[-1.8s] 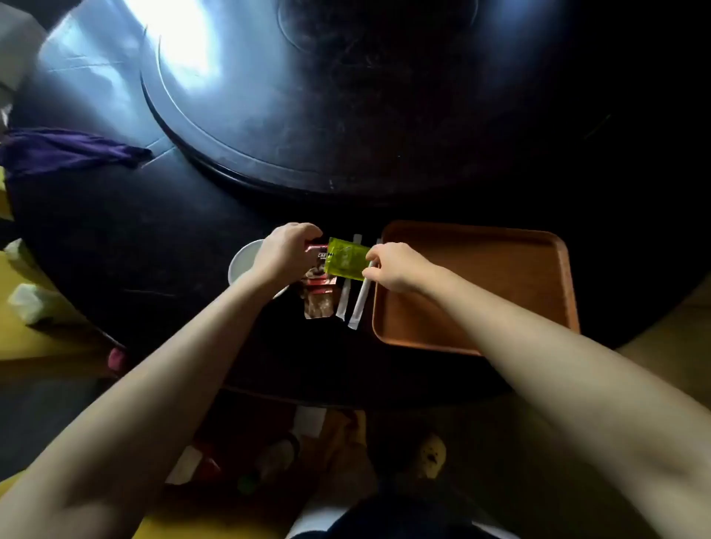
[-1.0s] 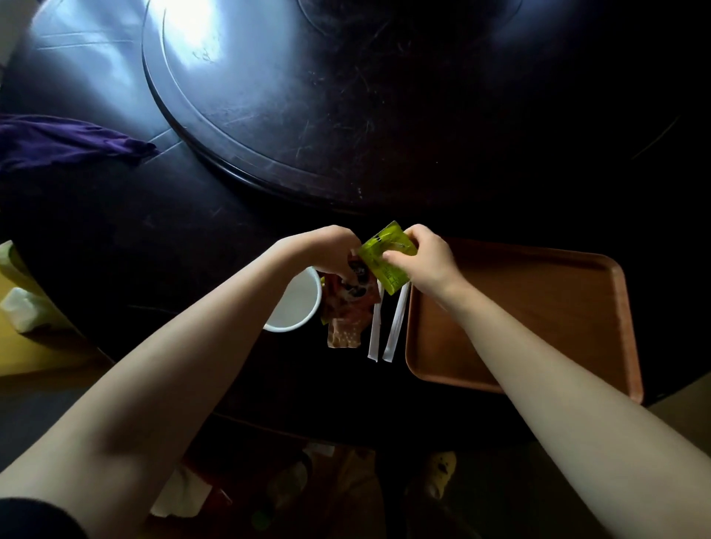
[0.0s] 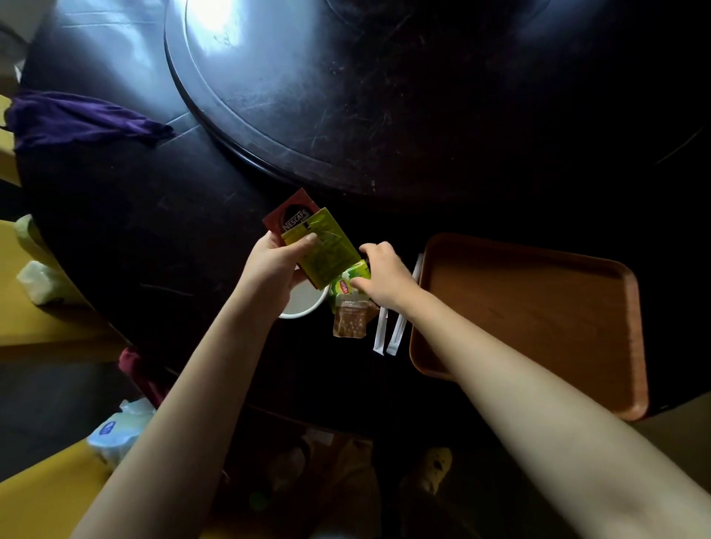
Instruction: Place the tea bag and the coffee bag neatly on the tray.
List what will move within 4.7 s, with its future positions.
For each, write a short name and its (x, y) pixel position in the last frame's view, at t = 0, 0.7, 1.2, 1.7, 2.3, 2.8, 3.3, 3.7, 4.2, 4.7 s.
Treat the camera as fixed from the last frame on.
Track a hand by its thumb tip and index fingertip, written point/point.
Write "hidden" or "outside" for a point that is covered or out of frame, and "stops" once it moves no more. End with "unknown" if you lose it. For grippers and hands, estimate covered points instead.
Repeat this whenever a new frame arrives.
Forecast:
green Lipton tea bag: (322, 248) (390, 285) (409, 286) (376, 284) (415, 286) (490, 302) (494, 282) (497, 271) (487, 270) (492, 267)
green Lipton tea bag: (349, 282) (433, 246) (485, 273) (455, 266) stops
red Nescafe coffee sachet: (294, 220) (380, 244) (400, 252) (365, 251) (404, 256) (445, 279) (451, 289) (417, 292) stops
red Nescafe coffee sachet: hidden hidden hidden hidden hidden (449, 316) (453, 326) (422, 329) stops
left hand: (315, 236)/(315, 225) (393, 262)/(388, 242) (410, 269)/(411, 256) (378, 267)/(377, 256) (420, 272)/(416, 257) (445, 269)/(456, 263) (451, 280)/(462, 273) (419, 283)/(427, 276) stops
right hand: (351, 278)/(361, 247) (445, 256)/(449, 255) (490, 282)/(502, 283) (466, 269)/(493, 268) (422, 284)/(438, 268) (488, 291)/(499, 283) (508, 294)/(520, 290) (508, 275)/(517, 269) (504, 273)/(512, 270) (467, 287)/(465, 266)

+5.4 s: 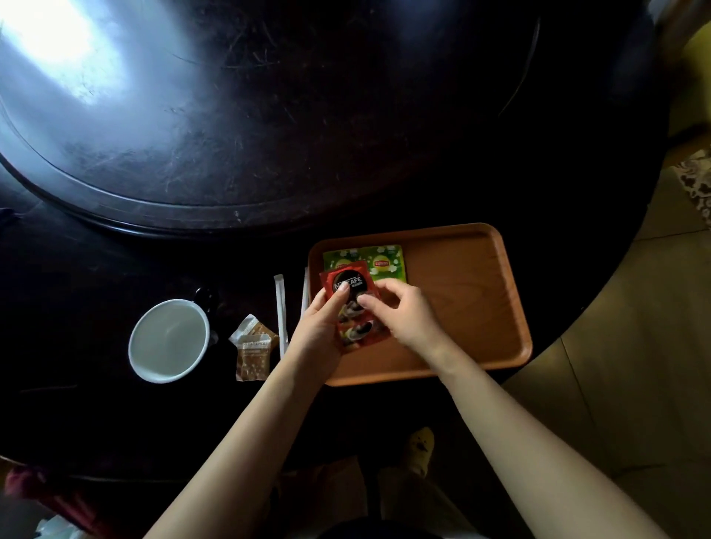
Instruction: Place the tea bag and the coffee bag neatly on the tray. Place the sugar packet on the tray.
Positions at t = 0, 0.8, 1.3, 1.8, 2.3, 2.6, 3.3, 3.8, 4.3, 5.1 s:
red Nescafe coffee sachet: (351, 293) (422, 264) stops
red Nescafe coffee sachet: (360, 330) (361, 323) (381, 311) (454, 267) (461, 262) stops
brown sugar packet: (253, 332) (253, 332) (253, 332) (253, 332) (253, 332) (253, 332) (253, 332) (253, 335) (288, 321) (351, 333)
brown sugar packet: (253, 359) (253, 359) (253, 359) (253, 359) (253, 359) (253, 359) (254, 355) (244, 354) (256, 346) (293, 360)
left hand: (352, 286)/(361, 278) (360, 315)/(363, 302) (382, 304)/(384, 292) (344, 315)/(342, 297) (314, 332)/(315, 299) (314, 333)/(315, 300) (270, 365)/(258, 344) (246, 367)/(243, 345) (272, 341)/(261, 324) (296, 353)/(295, 334)
right hand: (358, 297)/(364, 287) (430, 264)/(438, 265) (392, 306)/(396, 300) (467, 268)/(467, 267) (480, 258)/(486, 255) (458, 269)/(474, 254) (307, 318)/(306, 300) (260, 330)/(255, 315) (288, 315)/(292, 305) (359, 308)/(356, 314)

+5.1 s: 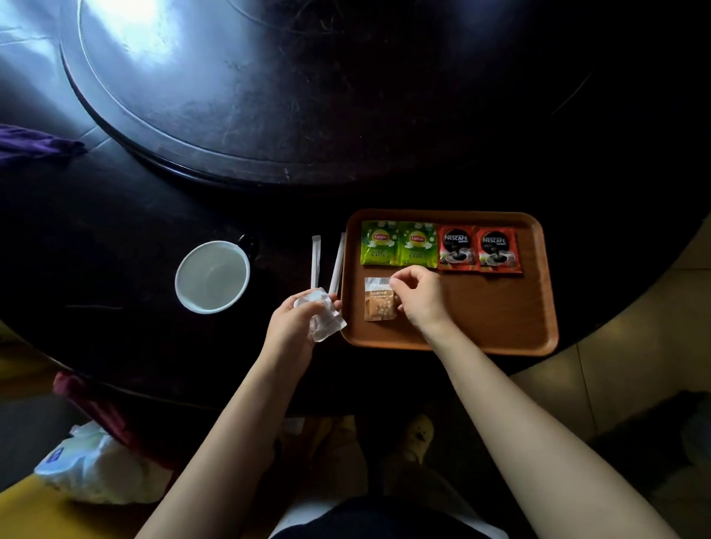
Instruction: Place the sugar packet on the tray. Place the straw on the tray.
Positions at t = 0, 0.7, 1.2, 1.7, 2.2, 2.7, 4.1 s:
brown sugar packet: (322, 315) (348, 301) (395, 305) (408, 307) (405, 318) (418, 294) (418, 301)
white paper-wrapped straw: (315, 272) (315, 272) (315, 272) (315, 272) (315, 272) (322, 280) (343, 269)
left hand: (326, 308)/(327, 291) (352, 295)/(353, 282) (390, 314)/(387, 293) (410, 319)/(406, 294) (403, 316)/(402, 295) (333, 302)/(318, 286) (341, 285)/(347, 274)
right hand: (391, 277)/(388, 281) (363, 297)/(366, 295) (424, 297)/(412, 287) (417, 297)/(413, 290) (414, 316)/(408, 310) (419, 286)/(425, 294) (431, 286)/(427, 287)

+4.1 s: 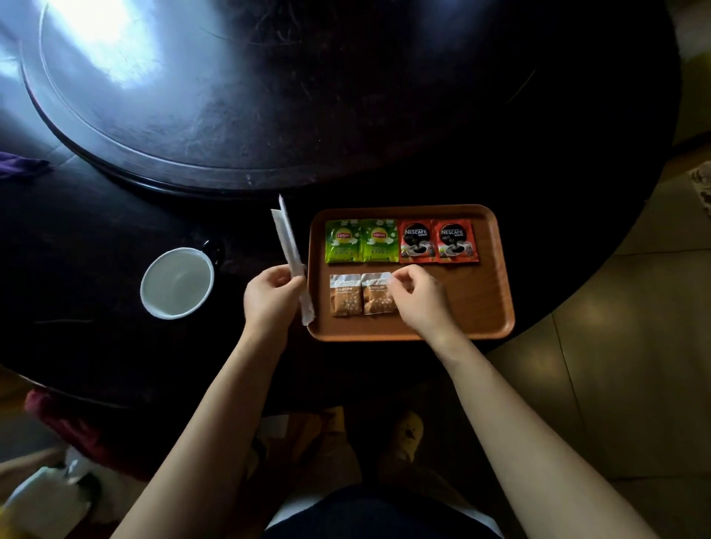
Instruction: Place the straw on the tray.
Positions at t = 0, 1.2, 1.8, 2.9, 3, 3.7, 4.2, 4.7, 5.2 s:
brown sugar packet: (378, 293) hidden (441, 319) stops
white paper-wrapped straw: (292, 263) (425, 267) (390, 261) (410, 272) (433, 271) (457, 301) (460, 306) stops
white paper-wrapped straw: (294, 253) (446, 287) (470, 277) (461, 285) stops
left hand: (301, 282)/(308, 271) (428, 278)/(434, 278) (387, 263)/(403, 259) (403, 278)/(404, 274) (420, 285)/(420, 279) (409, 297)/(415, 291) (316, 299)/(300, 285) (314, 304)/(307, 291) (313, 304)/(307, 290)
right hand: (389, 277)/(387, 280) (468, 303)/(455, 310) (506, 289)/(501, 288) (479, 240)/(477, 252) (469, 231)/(457, 245) (484, 291)/(481, 290) (487, 294)/(486, 297) (490, 293)/(492, 294) (491, 288)/(498, 284)

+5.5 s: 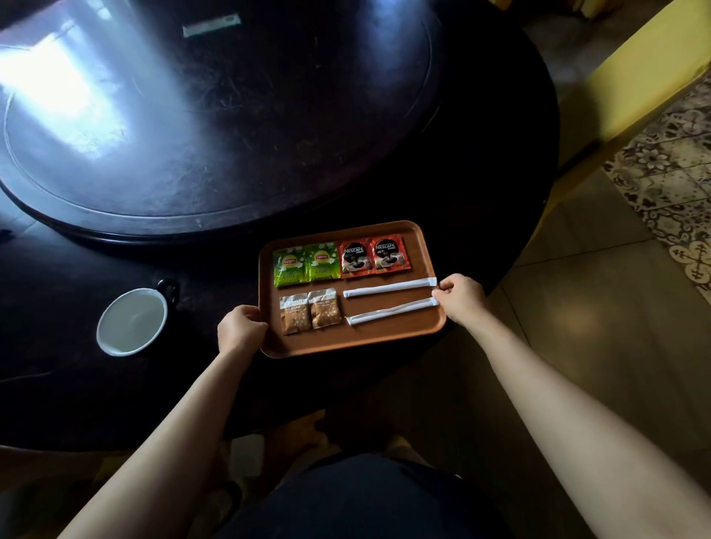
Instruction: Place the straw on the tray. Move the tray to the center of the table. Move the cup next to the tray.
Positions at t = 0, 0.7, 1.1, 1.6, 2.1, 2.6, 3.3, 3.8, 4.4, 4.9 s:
brown rectangular tray: (351, 289) (360, 293) (364, 252) (327, 184) (261, 135) (248, 129) (241, 136) stops
left hand: (264, 326)/(261, 312) (268, 332)/(268, 314) (266, 300)/(266, 279) (229, 240)/(228, 218) (172, 183)/(173, 169) (167, 160)/(168, 150) (162, 163)/(168, 153) (164, 164)/(172, 160) (106, 253)/(91, 230) (99, 296)/(78, 278)
right hand: (437, 289)/(443, 282) (454, 300)/(456, 288) (467, 257)/(469, 241) (426, 182)/(429, 171) (345, 133)/(353, 126) (318, 130)/(327, 126) (309, 134)/(316, 130) (312, 133)/(317, 130) (189, 246)/(188, 241) (169, 290)/(159, 287)

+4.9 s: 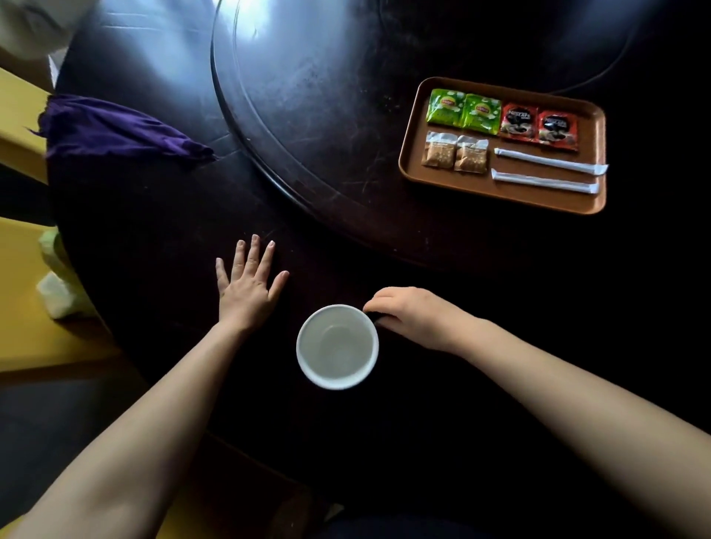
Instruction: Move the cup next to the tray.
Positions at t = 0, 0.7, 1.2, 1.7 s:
black cup with white interior: (337, 347) (361, 182) (353, 124) (354, 117)
right hand: (376, 320)/(360, 306) (411, 197)/(409, 181) (394, 137)/(394, 130) (396, 125)/(398, 126)

